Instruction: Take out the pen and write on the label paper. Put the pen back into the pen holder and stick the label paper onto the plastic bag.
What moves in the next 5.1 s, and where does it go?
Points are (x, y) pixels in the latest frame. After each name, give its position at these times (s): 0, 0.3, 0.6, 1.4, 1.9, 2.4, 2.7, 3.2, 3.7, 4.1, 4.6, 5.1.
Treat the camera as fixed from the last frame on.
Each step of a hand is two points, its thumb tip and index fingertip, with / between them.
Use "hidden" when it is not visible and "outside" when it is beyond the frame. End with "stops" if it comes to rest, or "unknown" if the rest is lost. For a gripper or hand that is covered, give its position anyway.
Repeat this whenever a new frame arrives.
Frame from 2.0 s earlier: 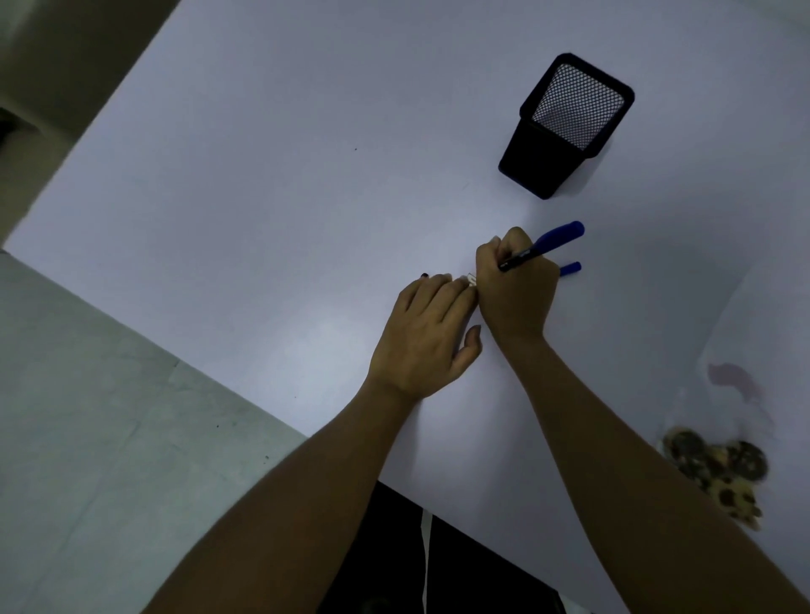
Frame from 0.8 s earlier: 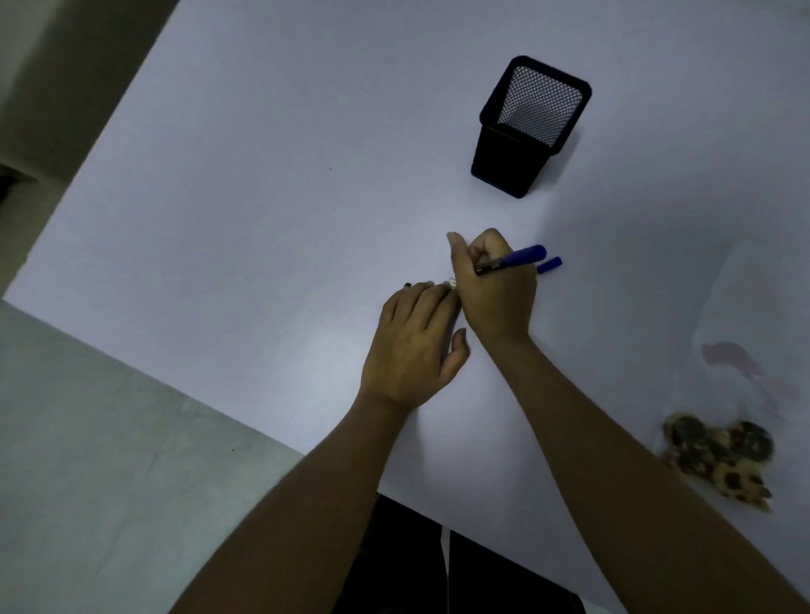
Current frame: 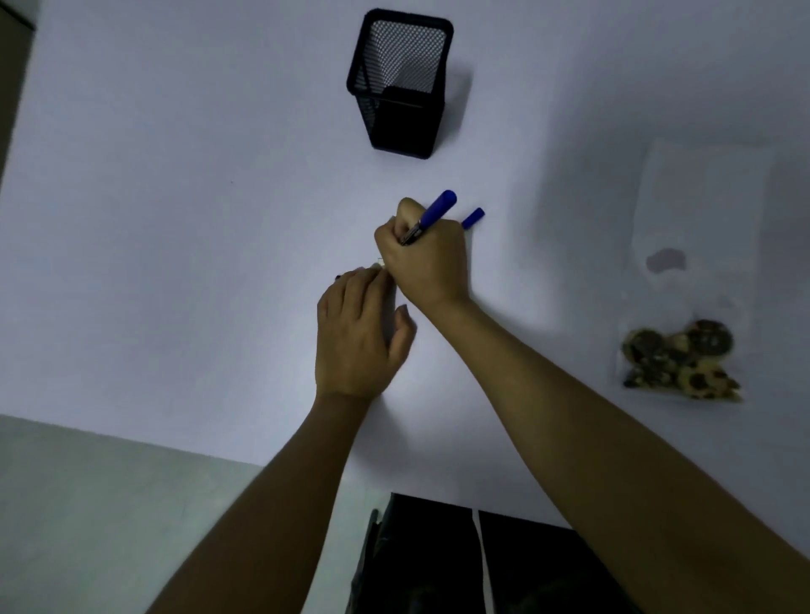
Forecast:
blue marker pen: (425, 220) (421, 220) (435, 213) (428, 221) (438, 205) (575, 250) (634, 253) (642, 218) (621, 99) (555, 21) outside outside
small blue pen cap: (473, 218) (473, 218) (473, 218) (473, 218) (473, 218) (473, 218) (473, 218) (477, 215) (425, 103) (328, 37) outside outside
left hand: (403, 308)/(387, 277) (403, 309)/(388, 278) (404, 308)/(386, 274) (404, 309)/(387, 276) (405, 311)/(386, 276) (390, 294)/(389, 279) (390, 257)/(391, 257) (476, 210)/(466, 212) (402, 102)/(415, 92) (278, 32)/(298, 15) outside outside
right hand: (393, 223)/(410, 242) (391, 230)/(409, 249) (393, 230)/(413, 244) (401, 227)/(416, 250) (403, 229)/(425, 237) (500, 266)/(531, 281) (546, 253)/(573, 279) (585, 195)/(549, 204) (530, 34)/(482, 36) outside unknown

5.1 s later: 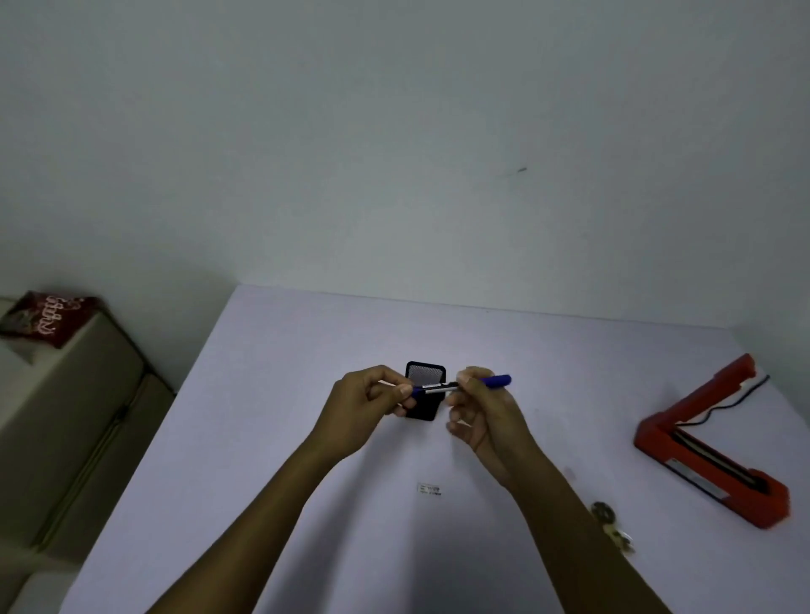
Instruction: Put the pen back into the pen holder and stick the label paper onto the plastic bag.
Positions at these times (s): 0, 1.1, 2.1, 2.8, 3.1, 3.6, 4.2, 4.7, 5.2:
blue marker pen: (459, 385) (434, 378) stops
small white label sticker: (429, 489) (429, 489) (429, 489) (430, 485) (422, 444) (418, 385) (413, 381) (420, 387) (424, 364)
left hand: (405, 387)/(410, 389) (400, 462)/(391, 456) (425, 486)/(424, 478) (421, 484)/(421, 491) (415, 448)/(416, 453) (415, 387)/(414, 382) (408, 389)/(414, 380) (414, 390)/(419, 384) (418, 371)/(422, 367)
right hand: (457, 376)/(458, 379) (456, 510)/(448, 479) (452, 533)/(443, 487) (437, 482)/(435, 491) (426, 441)/(420, 447) (422, 394)/(417, 386) (421, 385)/(415, 380) (426, 389)/(421, 384) (432, 378)/(431, 366)

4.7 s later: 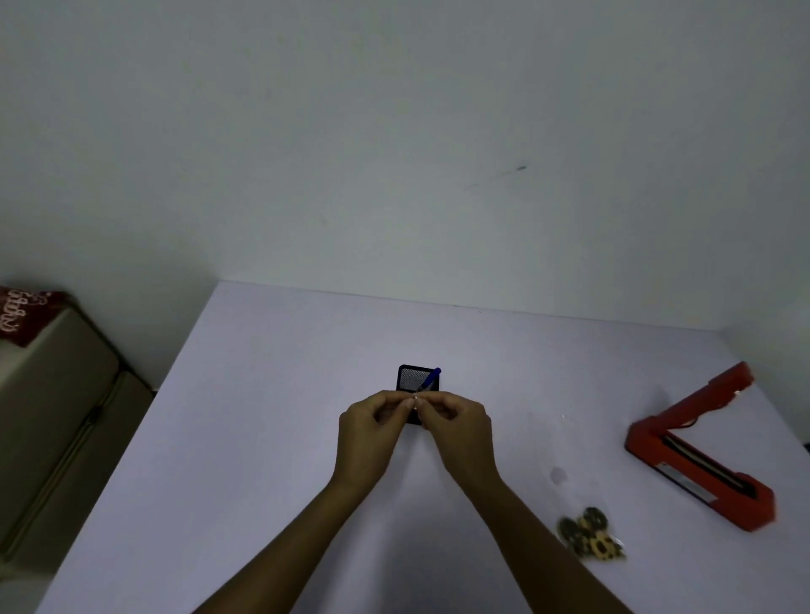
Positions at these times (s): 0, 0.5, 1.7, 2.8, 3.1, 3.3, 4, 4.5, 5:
small white label sticker: (415, 398) (420, 374) (415, 382) (388, 412) (419, 416) (474, 427) (595, 457) (563, 464) (548, 472)
left hand: (409, 402)/(415, 395) (415, 383)/(419, 378) (409, 387)/(414, 381) (377, 416)/(380, 418) (410, 421)/(413, 423) (472, 430)/(470, 430) (596, 437)/(599, 435) (563, 443)/(564, 443) (547, 453)/(546, 452)
right hand: (421, 400)/(416, 394) (429, 390)/(428, 377) (424, 386)/(423, 384) (428, 517)/(426, 525) (450, 456)/(451, 440) (485, 439)/(480, 425) (626, 449)/(616, 451) (592, 455)/(585, 453) (573, 466)/(579, 463)

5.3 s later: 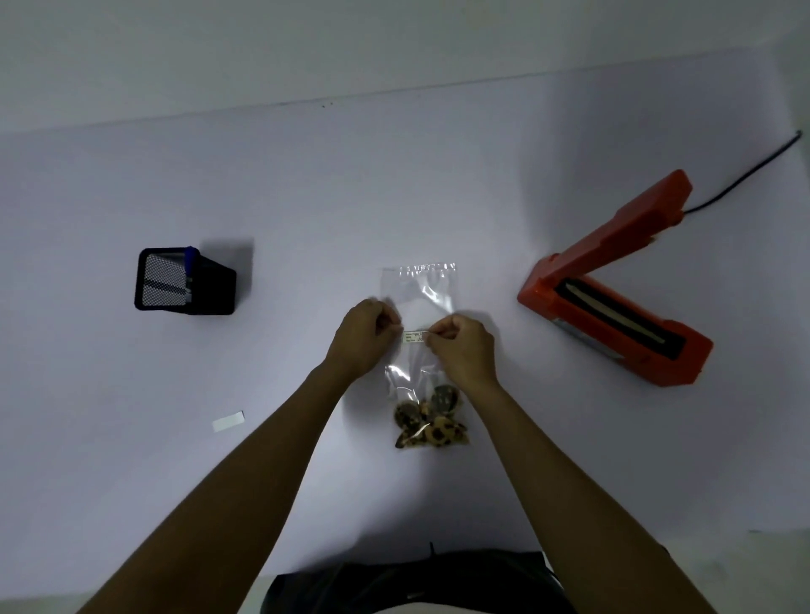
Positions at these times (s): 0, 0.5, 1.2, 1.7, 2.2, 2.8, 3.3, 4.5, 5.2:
left hand: (396, 328)/(394, 327) (406, 339)/(395, 327) (405, 340)/(395, 328) (404, 340)/(396, 328) (406, 328)/(395, 327) (409, 344)/(396, 327) (406, 335)/(395, 329) (402, 375)/(400, 333) (406, 390)/(395, 342)
right hand: (427, 336)/(430, 336) (429, 335)/(430, 333) (426, 336)/(448, 323) (428, 330)/(452, 326) (433, 329)/(453, 330) (437, 336)/(453, 332) (435, 332)/(455, 329) (439, 366)/(442, 330) (428, 373)/(439, 323)

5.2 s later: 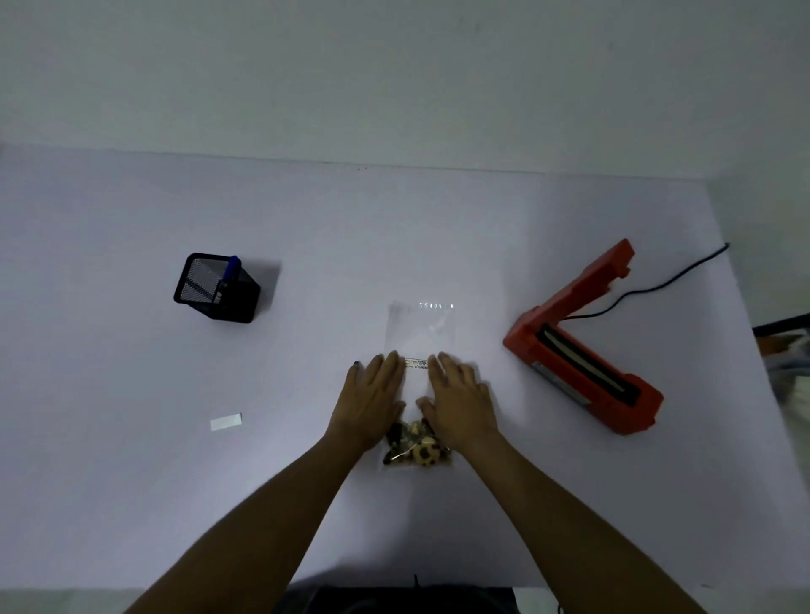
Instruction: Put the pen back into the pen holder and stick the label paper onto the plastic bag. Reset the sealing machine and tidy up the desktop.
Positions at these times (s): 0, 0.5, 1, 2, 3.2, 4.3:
small white label sticker: (416, 363) (416, 363) (377, 273) (368, 239) stops
clear plastic bag of buttons: (419, 384) (419, 384) (381, 291) (373, 255) stops
red heat sealing machine: (583, 367) (583, 367) (583, 367) (583, 367) (580, 355) (553, 299)
left hand: (397, 413)/(393, 368) (381, 434)/(379, 402) (347, 338)/(344, 316) (342, 382)/(328, 340) (525, 356)/(531, 291) (517, 333)/(534, 270)
right hand: (420, 396)/(435, 353) (448, 436)/(457, 399) (408, 333)/(418, 311) (417, 401)/(441, 362) (650, 419)/(650, 382) (610, 333)/(612, 291)

